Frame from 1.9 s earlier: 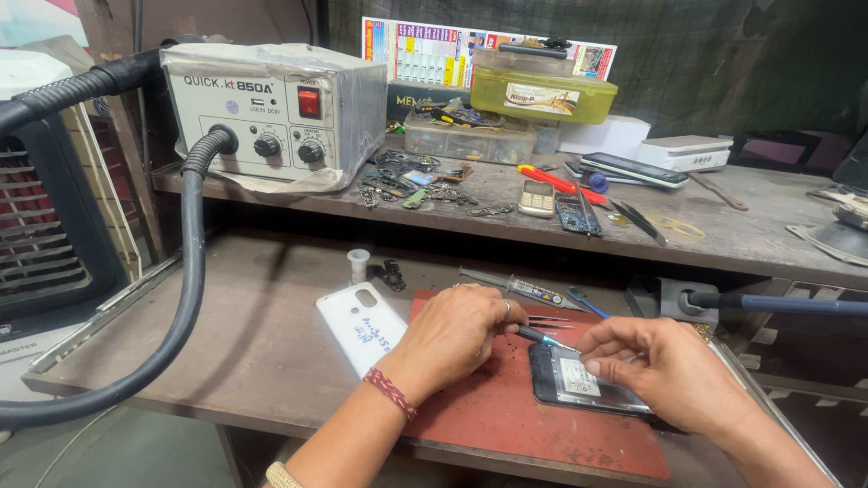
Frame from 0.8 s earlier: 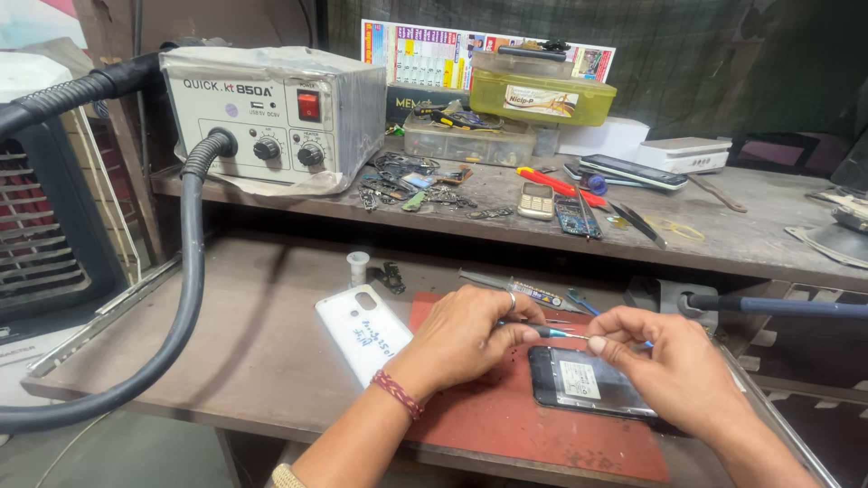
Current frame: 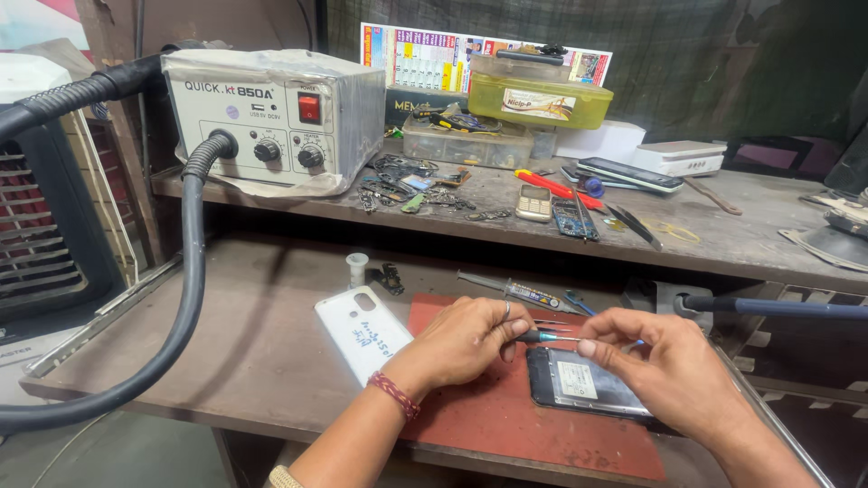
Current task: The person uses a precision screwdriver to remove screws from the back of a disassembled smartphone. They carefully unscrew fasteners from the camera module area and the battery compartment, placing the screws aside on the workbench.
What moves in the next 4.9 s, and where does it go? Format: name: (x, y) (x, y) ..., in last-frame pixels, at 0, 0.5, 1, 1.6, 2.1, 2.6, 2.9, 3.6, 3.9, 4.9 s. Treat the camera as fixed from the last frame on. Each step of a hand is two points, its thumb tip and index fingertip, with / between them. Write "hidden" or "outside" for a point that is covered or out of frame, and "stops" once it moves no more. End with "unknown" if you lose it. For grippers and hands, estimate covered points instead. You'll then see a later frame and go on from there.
black and teal precision screwdriver: (534, 336) (553, 346) (577, 325) (603, 328) (599, 325) (609, 310) (605, 309) (606, 306) (607, 307) (635, 288)
black smartphone without back cover: (594, 384) (594, 384) (594, 384) (599, 384) (600, 384) (606, 380) (610, 383) stops
left hand: (525, 324)/(525, 338) (551, 359)/(547, 339) (554, 353)/(555, 277) (555, 399)/(560, 344) (557, 401)/(575, 330) (565, 372)/(581, 353) (566, 374)/(587, 345) (561, 369)/(586, 346) stops
right hand: (578, 343)/(583, 338) (568, 361)/(562, 331) (593, 354)/(593, 331) (607, 352)/(607, 341) (609, 352)/(602, 332) (616, 338)/(613, 327) (615, 338)/(606, 322) (610, 334)/(608, 325) (612, 337)/(611, 324) (636, 320)/(633, 302)

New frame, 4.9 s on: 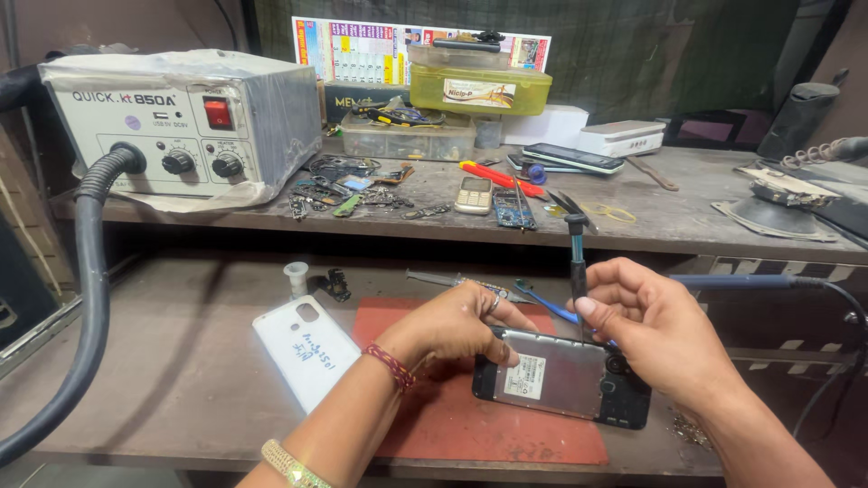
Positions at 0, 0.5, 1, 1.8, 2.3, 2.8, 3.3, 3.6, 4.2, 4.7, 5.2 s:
black and teal precision screwdriver: (578, 274) (586, 275) (583, 281) (563, 306) (573, 298) (579, 307) (569, 320) (565, 326) (568, 335) (570, 342) (578, 344)
black smartphone without back cover: (562, 375) (545, 372) (538, 371) (543, 387) (542, 389) (524, 395) stops
left hand: (509, 365)/(535, 339) (492, 347)/(525, 332) (487, 348)/(519, 332) (523, 392)/(545, 346) (537, 386)/(567, 355) (527, 362)/(546, 359) (522, 372)/(558, 380) (521, 377)/(545, 374) (554, 354)/(575, 330) (583, 335)/(599, 325) (594, 346)/(560, 333)
right hand: (580, 306)/(577, 288) (588, 307)/(583, 290) (587, 312)/(582, 292) (574, 335)/(564, 320) (583, 328)/(569, 311) (590, 339)/(577, 322) (571, 347)/(561, 332) (564, 350)/(554, 343) (570, 365)/(557, 351) (572, 366)/(555, 346) (570, 368)/(568, 365)

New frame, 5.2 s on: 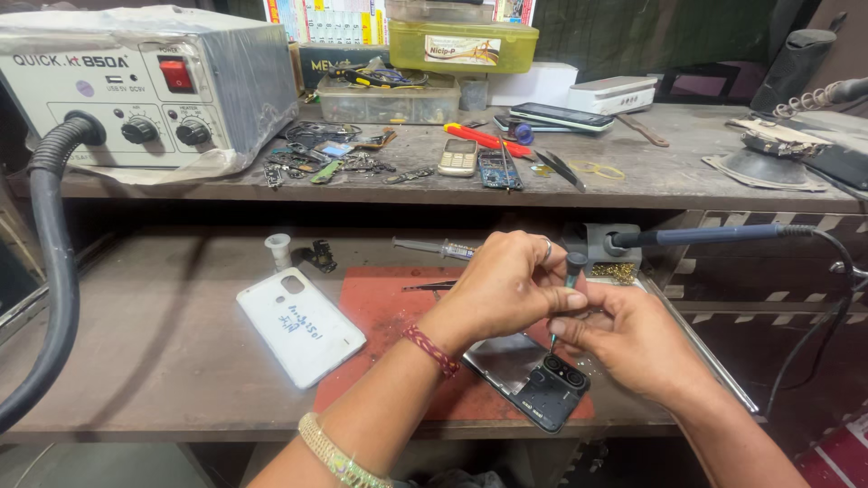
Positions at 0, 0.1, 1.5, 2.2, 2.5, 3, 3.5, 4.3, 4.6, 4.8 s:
left hand: (580, 303)/(546, 292) (583, 308)/(544, 294) (587, 303)/(566, 292) (587, 289)/(588, 280) (605, 300)/(554, 276) (575, 276)/(572, 264) (582, 273)/(594, 259) (577, 285)/(601, 271) (569, 292)/(575, 275) (570, 292)/(556, 262)
right hand: (556, 327)/(554, 325) (555, 326)/(553, 326) (559, 327)/(541, 312) (557, 325)/(545, 306) (552, 320)/(563, 325) (561, 316)/(543, 308) (564, 320)/(547, 296) (565, 318)/(542, 278) (571, 318)/(546, 296) (566, 321)/(547, 308)

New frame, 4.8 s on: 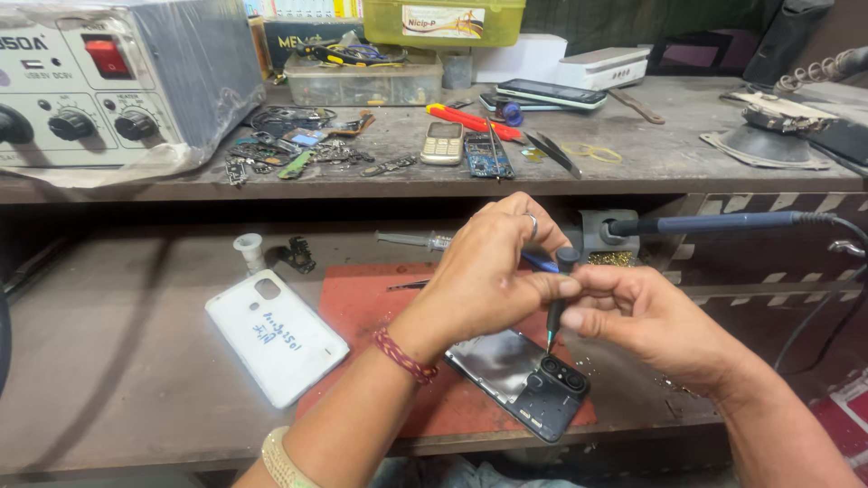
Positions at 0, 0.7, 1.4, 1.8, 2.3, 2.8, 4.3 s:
left hand: (573, 292)/(557, 259) (573, 296)/(589, 268) (593, 315)/(578, 289) (568, 296)/(571, 269) (565, 285)/(585, 261) (569, 282)/(581, 253) (578, 283)/(589, 251)
right hand: (568, 320)/(547, 305) (565, 319)/(534, 290) (563, 330)/(553, 325) (570, 321)/(539, 296) (568, 320)/(565, 316) (569, 321)/(560, 322) (567, 321)/(551, 309)

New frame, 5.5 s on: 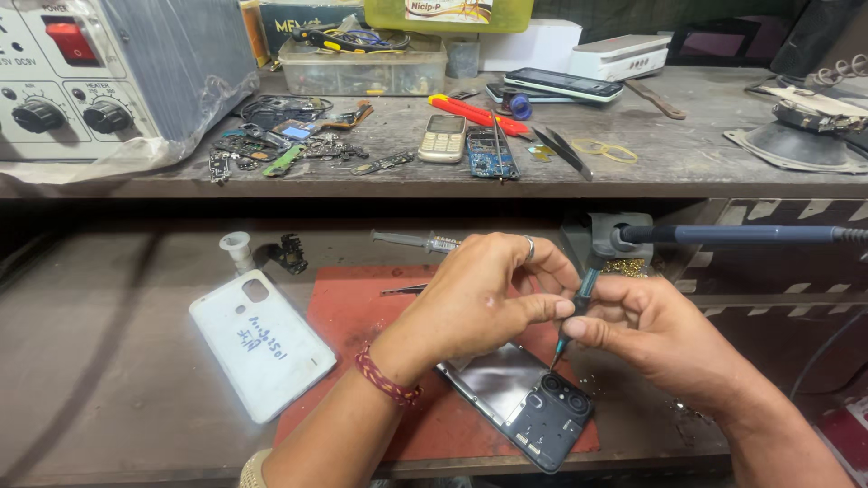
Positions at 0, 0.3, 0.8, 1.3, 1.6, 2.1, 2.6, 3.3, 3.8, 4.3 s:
black and teal precision screwdriver: (574, 313) (575, 313) (570, 314) (571, 315) (568, 313) (573, 303) (579, 297) (583, 293) (600, 290) (517, 259)
left hand: (566, 313)/(566, 287) (572, 309)/(570, 278) (576, 292)/(601, 254) (597, 305)/(559, 278) (585, 296)/(579, 268) (589, 301)/(564, 270) (538, 353)/(544, 343) (533, 363)/(542, 370) (551, 343)/(556, 330) (403, 306)/(410, 302)
right hand: (567, 329)/(548, 312) (567, 332)/(547, 313) (565, 340)/(541, 324) (563, 342)/(540, 329) (566, 337)/(544, 316) (558, 330)/(553, 320) (557, 320)/(556, 302) (569, 322)/(561, 299) (582, 308)/(578, 288) (499, 287)/(497, 254)

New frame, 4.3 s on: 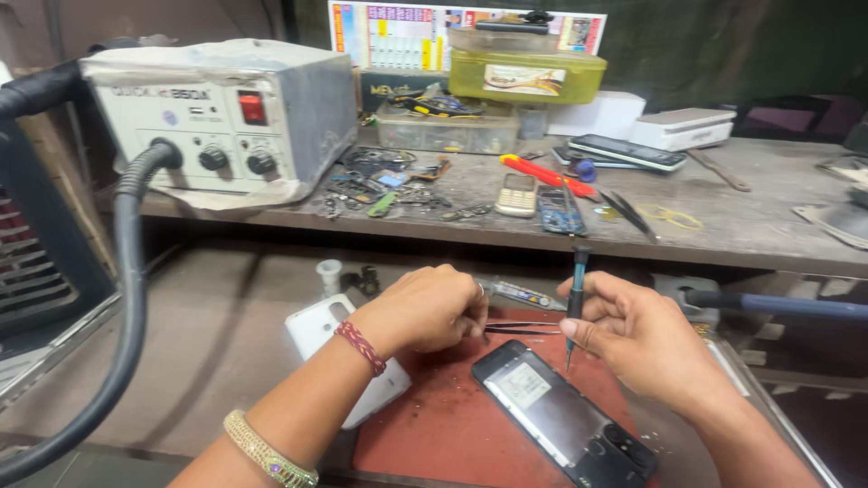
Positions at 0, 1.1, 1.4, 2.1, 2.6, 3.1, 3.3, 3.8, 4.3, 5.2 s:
black and teal precision screwdriver: (575, 301) (602, 318) (628, 332) (634, 350) (631, 354) (630, 355) (630, 356) (630, 360) (631, 367) (634, 369)
left hand: (466, 334)/(472, 330) (504, 376)/(518, 349) (541, 413)/(580, 374) (555, 433)/(583, 401) (552, 430)/(576, 398) (568, 405)/(588, 377) (575, 404)/(595, 377) (645, 344)/(671, 331) (654, 352)/(661, 366) (663, 344)/(684, 343)
right hand: (558, 324)/(556, 295) (588, 341)/(594, 332) (615, 353)/(613, 334) (625, 373)/(616, 349) (625, 380)/(614, 355) (621, 380)/(618, 365) (619, 383)/(617, 369) (623, 390)/(601, 358) (624, 399)/(612, 384) (625, 393)/(612, 389)

